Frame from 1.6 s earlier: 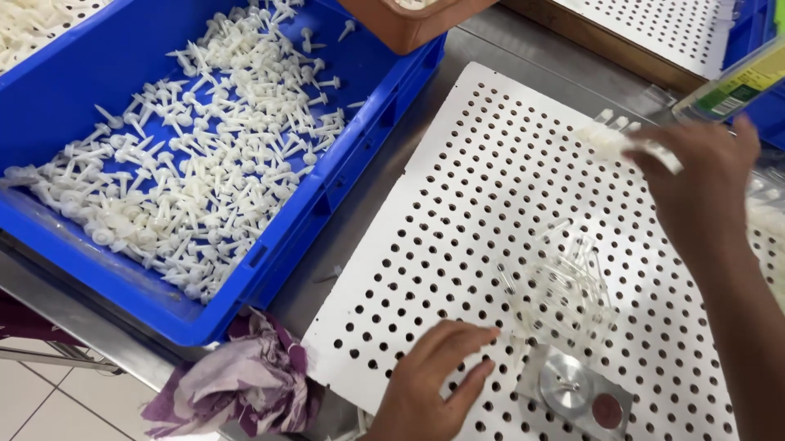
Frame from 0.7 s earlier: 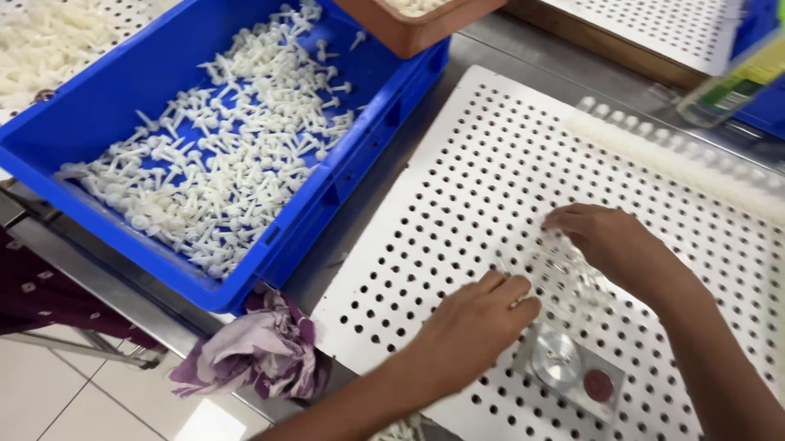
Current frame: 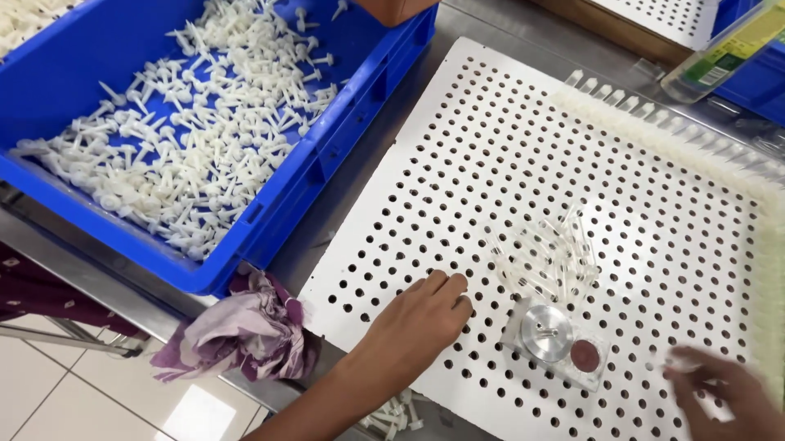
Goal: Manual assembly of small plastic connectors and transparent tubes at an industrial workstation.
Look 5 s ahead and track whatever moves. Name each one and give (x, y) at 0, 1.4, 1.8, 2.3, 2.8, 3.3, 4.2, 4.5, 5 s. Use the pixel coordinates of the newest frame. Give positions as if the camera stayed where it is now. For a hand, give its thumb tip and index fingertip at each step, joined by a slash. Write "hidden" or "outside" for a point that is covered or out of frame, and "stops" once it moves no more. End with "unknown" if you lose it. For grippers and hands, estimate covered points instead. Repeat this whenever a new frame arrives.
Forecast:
clear plastic tube: (675, 365) (557, 377) (549, 372) (588, 80) hidden hidden hidden hidden hidden
white plastic connector: hidden (515, 369) (522, 368) (567, 78) hidden hidden hidden hidden hidden
clear plastic tube: hidden hidden hidden hidden hidden (608, 290) (609, 351) (593, 368) (562, 374)
white plastic connector: hidden hidden hidden hidden hidden hidden hidden (523, 355) (537, 369)
left hand: (440, 325)/(451, 316) (493, 361)/(506, 355) (506, 377)/(511, 363) (450, 299)/(453, 271) (442, 289)/(447, 263) (473, 303)/(482, 299) (475, 329)/(480, 317) (504, 351)/(516, 343) (522, 374)/(530, 358)
right hand: (671, 365)/(685, 343) (586, 386)/(587, 369) (578, 369)/(568, 373) (580, 93)/(585, 89) (490, 211)/(512, 213) (601, 300)/(606, 274) (614, 362)/(621, 346) (620, 377)/(621, 355) (596, 384)/(590, 379)

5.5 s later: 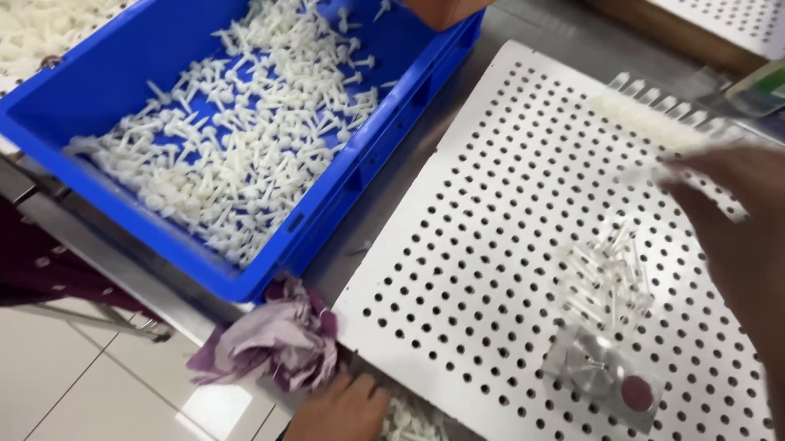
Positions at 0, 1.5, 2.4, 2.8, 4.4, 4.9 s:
clear plastic tube: hidden (737, 394) (681, 377) (605, 412) hidden hidden
white plastic connector: hidden (473, 334) (489, 339) (557, 396) hidden hidden
left hand: (375, 410)/(379, 396) (473, 346)/(471, 334) (495, 350)/(491, 339) (534, 389)/(548, 382) (402, 275)/(393, 255) (371, 349)/(372, 342)
right hand: (656, 163)/(670, 149) (738, 400)/(760, 396) (686, 393)/(699, 372) (639, 429)/(641, 401) unknown

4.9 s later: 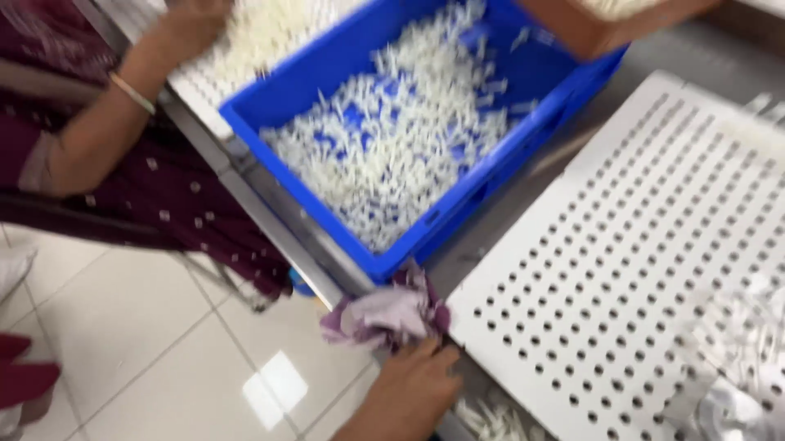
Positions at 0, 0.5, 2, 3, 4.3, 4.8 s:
white plastic connector: hidden (446, 374) outside hidden hidden hidden
left hand: (444, 400)/(445, 394) (457, 411)/(464, 394) outside (516, 318)/(516, 282) outside outside

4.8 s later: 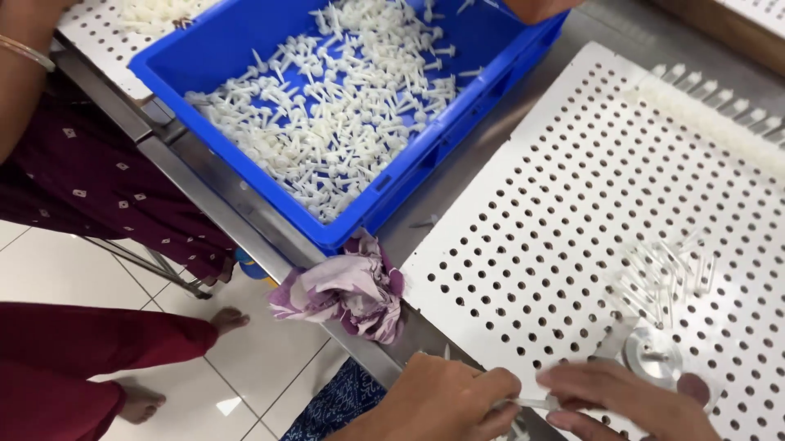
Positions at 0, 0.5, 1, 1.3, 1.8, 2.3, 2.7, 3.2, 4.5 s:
clear tube with white connector: (535, 403) (543, 367) hidden hidden hidden hidden hidden hidden hidden
bunch of white plastic connectors: (484, 398) (484, 398) (484, 398) (484, 398) (484, 398) (487, 408) (485, 415) (482, 412) (555, 306)
left hand: (507, 409)/(499, 395) (497, 378)/(507, 365) (413, 278)/(411, 266) (389, 286)/(388, 273) (439, 396)/(452, 383) (461, 403)/(461, 372) (479, 391)/(473, 379) (482, 407)/(479, 390) (548, 329)/(556, 297)
right hand: (562, 420)/(550, 377) (590, 353)/(575, 351) (571, 18)/(585, 6) (597, 163)/(602, 143) outside/(550, 440) outside/(532, 415) (502, 429)/(507, 399) (488, 434)/(499, 403) (566, 333)/(564, 300)

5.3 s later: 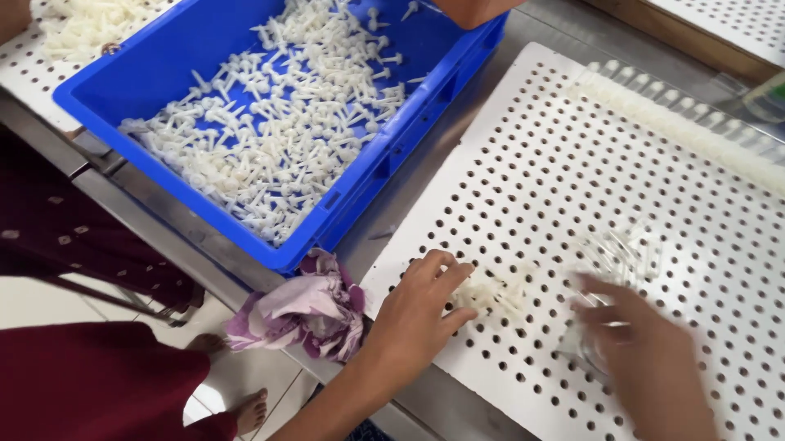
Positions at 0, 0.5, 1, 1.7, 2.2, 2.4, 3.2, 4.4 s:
clear plastic tube: hidden (669, 290) (751, 377) (686, 385) (691, 409) (632, 440) (634, 361) (612, 45)
white plastic connector: hidden hidden hidden hidden (567, 404) (584, 412) (581, 350) (596, 62)
left hand: (473, 316)/(469, 272) (471, 313)/(464, 286) (474, 321)/(479, 304) (534, 396)/(543, 380) (562, 410)/(566, 396) (560, 403)/(572, 401) (530, 352)/(536, 339) (435, 281)/(433, 262)
right hand: (590, 321)/(586, 287) (668, 269)/(688, 267) (738, 376)/(756, 373) (704, 398)/(709, 381) (720, 416)/(725, 405) outside/(656, 428) (715, 370)/(706, 368) (614, 46)/(624, 35)

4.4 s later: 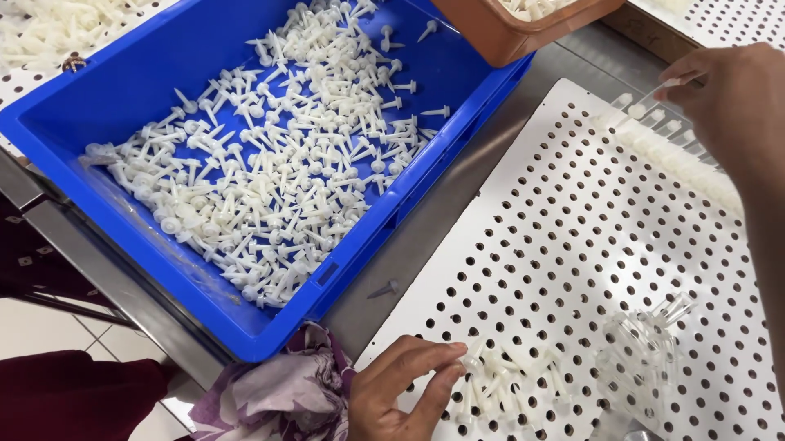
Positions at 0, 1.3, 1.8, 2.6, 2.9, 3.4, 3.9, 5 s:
clear plastic tube: hidden hidden outside outside outside outside (634, 74) hidden
white plastic connector: hidden hidden hidden outside outside (609, 424) (608, 88) hidden
left hand: (456, 371)/(456, 350) (489, 421)/(493, 401) (498, 433)/(502, 409) outside outside outside (474, 371)/(477, 348) (491, 357)/(497, 336)

